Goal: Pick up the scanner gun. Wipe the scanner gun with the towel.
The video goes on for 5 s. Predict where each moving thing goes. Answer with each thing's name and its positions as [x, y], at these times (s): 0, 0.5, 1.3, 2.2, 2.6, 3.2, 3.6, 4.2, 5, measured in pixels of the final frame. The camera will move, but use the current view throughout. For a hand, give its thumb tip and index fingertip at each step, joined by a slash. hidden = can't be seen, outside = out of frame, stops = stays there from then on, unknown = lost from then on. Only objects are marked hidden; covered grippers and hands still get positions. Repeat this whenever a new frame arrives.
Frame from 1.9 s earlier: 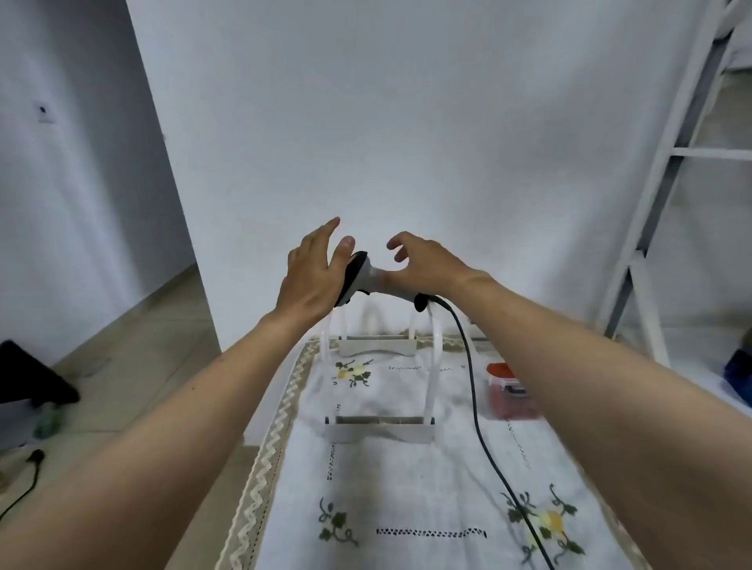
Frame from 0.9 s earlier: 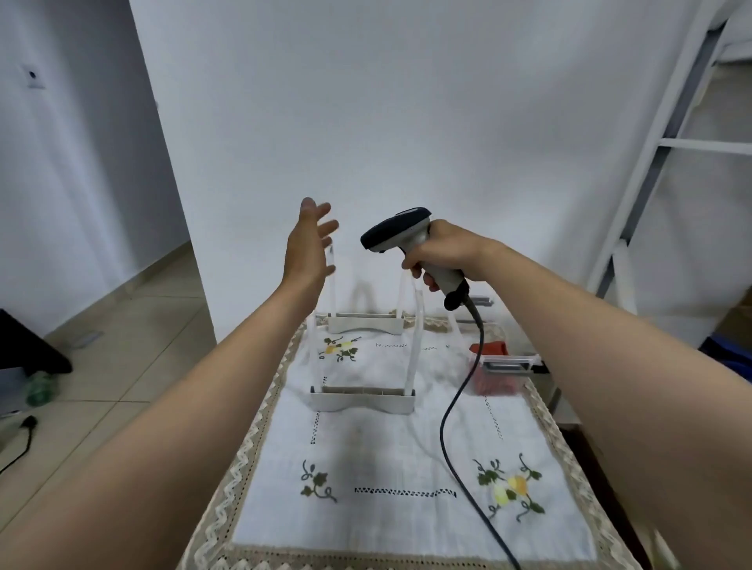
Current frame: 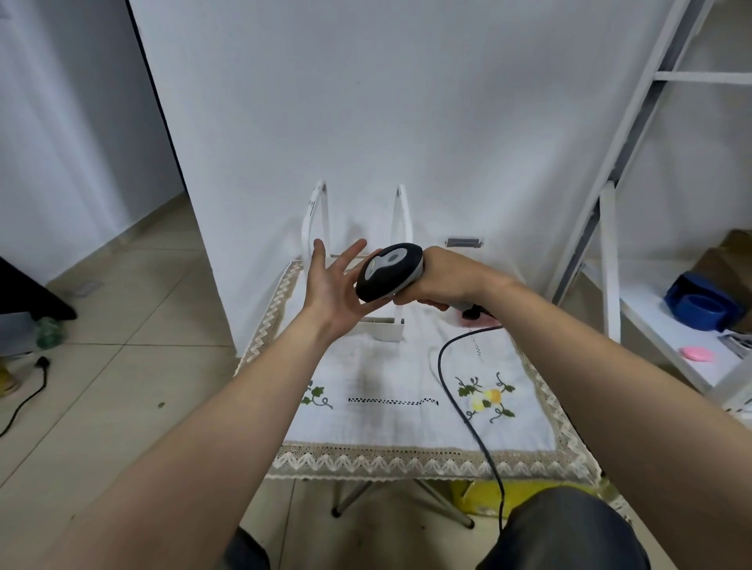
gray and black corded scanner gun: [403, 276] [401, 277] [404, 276] [424, 230] [466, 220] [471, 218] [468, 222] [479, 210] [403, 211]
orange-red towel: [482, 321] [482, 321] [482, 321] [482, 321] [482, 321] [482, 321] [482, 321] [482, 286] [444, 272]
left hand: [321, 241]/[366, 246] [321, 244]/[365, 251] [327, 256]/[365, 261] [445, 270]/[429, 264] [483, 257]/[478, 256] [483, 242]/[480, 242] [480, 244]/[476, 247] [487, 238]/[487, 234] [412, 250]/[414, 247]
right hand: [400, 301]/[423, 296] [399, 301]/[420, 299] [399, 300]/[418, 302] [408, 235]/[412, 233] [455, 218]/[452, 225] [497, 229]/[491, 240] [469, 279]/[481, 285] [485, 256]/[485, 267] [476, 258]/[453, 233]

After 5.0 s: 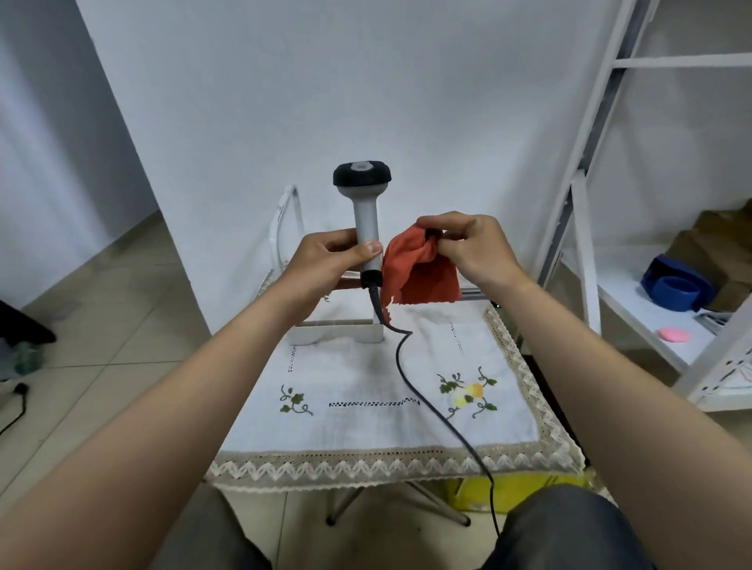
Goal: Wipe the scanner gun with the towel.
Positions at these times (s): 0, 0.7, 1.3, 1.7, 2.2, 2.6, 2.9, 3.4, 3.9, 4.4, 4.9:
gray and black corded scanner gun: [364, 209] [348, 293] [343, 305] [346, 311] [343, 313] [343, 315] [350, 320] [354, 323] [352, 327] stops
orange-red towel: [418, 269] [382, 348] [386, 357] [394, 329] [395, 336] [384, 336] [397, 320] [396, 321] [391, 321] [386, 332] [388, 322]
left hand: [376, 248]/[379, 245] [355, 329]/[360, 317] [345, 339]/[353, 333] [353, 342]/[359, 335] [347, 344]/[356, 343] [356, 365]/[358, 340] [365, 373]/[363, 342] [369, 376]/[366, 350] [364, 385]/[361, 356] [367, 389]/[359, 361] [370, 390]/[358, 360]
right hand: [444, 253]/[419, 229] [376, 323]/[374, 312] [372, 334]/[372, 326] [385, 317]/[375, 306] [381, 329]/[375, 316] [375, 329]/[370, 314] [379, 326]/[375, 307] [373, 324]/[371, 310] [362, 321]/[362, 309] stops

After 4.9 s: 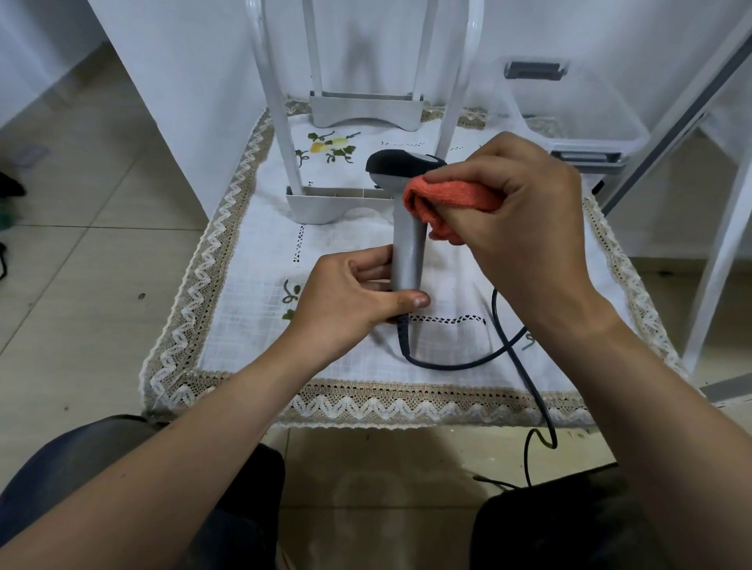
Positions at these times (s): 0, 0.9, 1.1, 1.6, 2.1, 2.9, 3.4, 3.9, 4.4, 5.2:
gray and black corded scanner gun: [401, 208] [403, 203] [404, 201] [406, 197] [409, 192] [407, 188] [409, 196] [409, 187] [402, 195] [409, 192]
orange-red towel: [443, 200] [440, 213] [432, 225] [439, 218] [438, 220] [453, 205] [440, 231] [443, 216] [435, 236] [440, 228]
left hand: [421, 305]/[401, 256] [415, 301]/[406, 254] [414, 300]/[403, 255] [417, 301]/[408, 252] [419, 296]/[410, 248] [422, 296]/[411, 244] [417, 295]/[407, 249] [416, 293]/[409, 246] [413, 288]/[404, 245] [417, 296]/[413, 245]
right hand: [423, 190]/[426, 174] [417, 208]/[420, 193] [416, 212]/[418, 197] [420, 209]/[424, 196] [420, 210]/[426, 196] [426, 203]/[433, 190] [416, 230]/[418, 212] [418, 220]/[422, 204] [415, 235]/[412, 219] [421, 226]/[419, 210]

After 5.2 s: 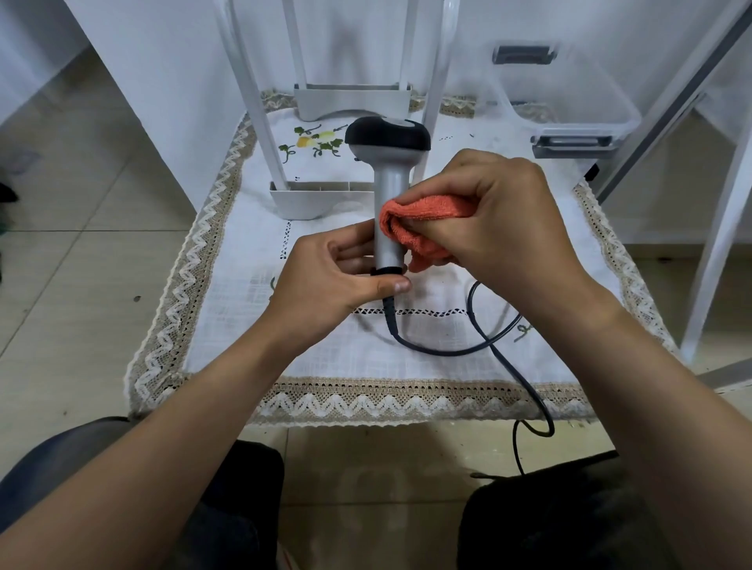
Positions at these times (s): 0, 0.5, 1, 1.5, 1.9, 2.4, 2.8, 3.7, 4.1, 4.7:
orange-red towel: [422, 219] [416, 223] [409, 255] [415, 218] [422, 175] [426, 172] [433, 195] [432, 192] [423, 217] [426, 227]
left hand: [403, 290]/[398, 237] [403, 282]/[395, 231] [402, 285]/[398, 235] [404, 277]/[392, 225] [421, 281]/[407, 222] [419, 278]/[404, 216] [414, 279]/[397, 218] [416, 276]/[393, 215] [410, 271]/[393, 219] [415, 274]/[400, 217]
right hand: [403, 218]/[400, 201] [392, 230]/[388, 215] [386, 259]/[381, 245] [399, 208]/[398, 193] [406, 170]/[396, 154] [408, 166]/[403, 156] [413, 191]/[413, 192] [407, 182]/[412, 177] [401, 204]/[406, 201] [402, 224]/[403, 218]

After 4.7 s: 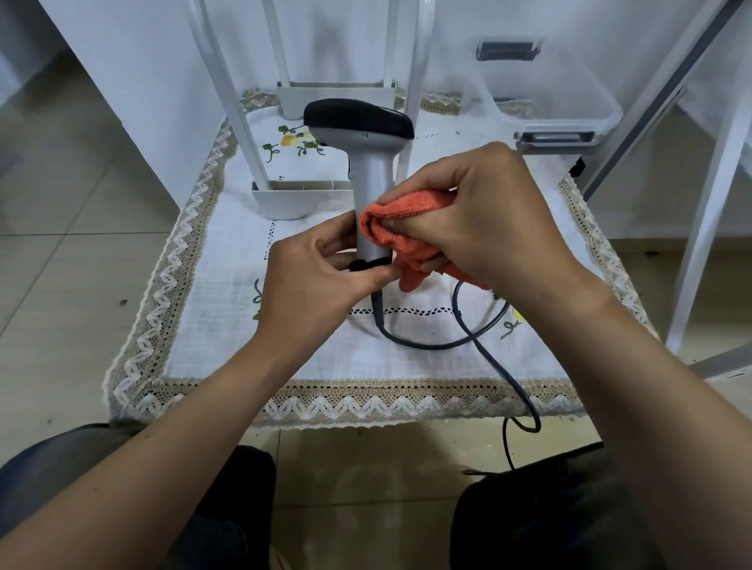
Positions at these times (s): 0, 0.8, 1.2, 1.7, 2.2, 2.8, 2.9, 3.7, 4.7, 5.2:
gray and black corded scanner gun: [370, 173] [363, 173] [362, 177] [361, 181] [362, 182] [369, 181] [367, 183] [353, 166] [346, 210] [398, 211]
orange-red towel: [407, 226] [431, 189] [418, 201] [410, 204] [416, 205] [428, 187] [419, 188] [401, 254] [421, 233] [448, 217]
left hand: [398, 273]/[382, 216] [376, 272]/[378, 235] [382, 276]/[380, 235] [382, 283]/[384, 242] [380, 282]/[384, 245] [380, 279]/[385, 243] [380, 279]/[387, 243] [372, 276]/[368, 220] [346, 309]/[366, 279] [384, 300]/[354, 268]
right hand: [382, 223]/[383, 216] [413, 166]/[412, 153] [394, 184]/[397, 174] [387, 186]/[389, 171] [394, 188]/[394, 169] [405, 170]/[408, 153] [398, 169]/[403, 151] [382, 256]/[371, 239] [409, 218]/[408, 203] [433, 200]/[429, 188]

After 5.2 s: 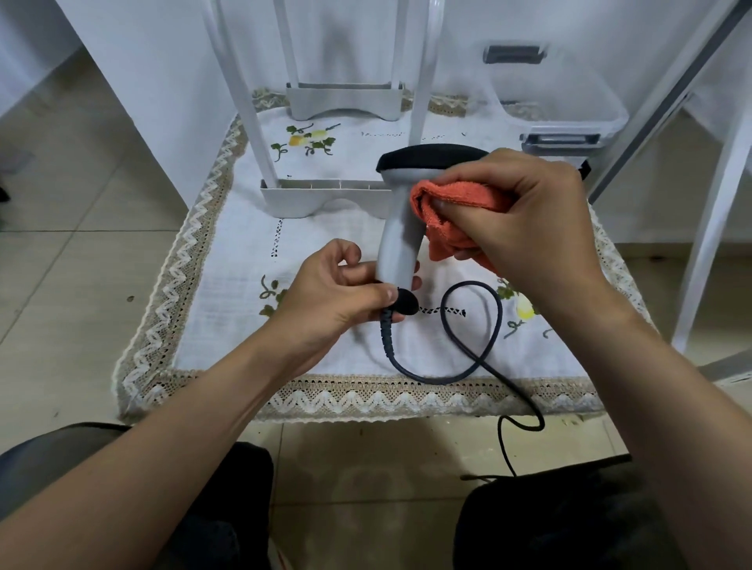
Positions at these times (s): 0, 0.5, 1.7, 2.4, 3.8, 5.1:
gray and black corded scanner gun: [404, 209] [424, 196] [420, 209] [424, 191] [427, 187] [420, 193]
orange-red towel: [454, 215] [446, 229] [461, 206] [447, 229] [452, 231] [475, 204]
left hand: [389, 297]/[360, 264] [402, 291]/[366, 272] [409, 289]/[369, 268] [401, 287]/[368, 271] [410, 278]/[360, 263] [405, 277]/[362, 260]
right hand: [439, 199]/[436, 186] [424, 212]/[420, 198] [440, 185]/[439, 175] [426, 210]/[427, 210] [428, 215]/[428, 207] [458, 184]/[458, 174]

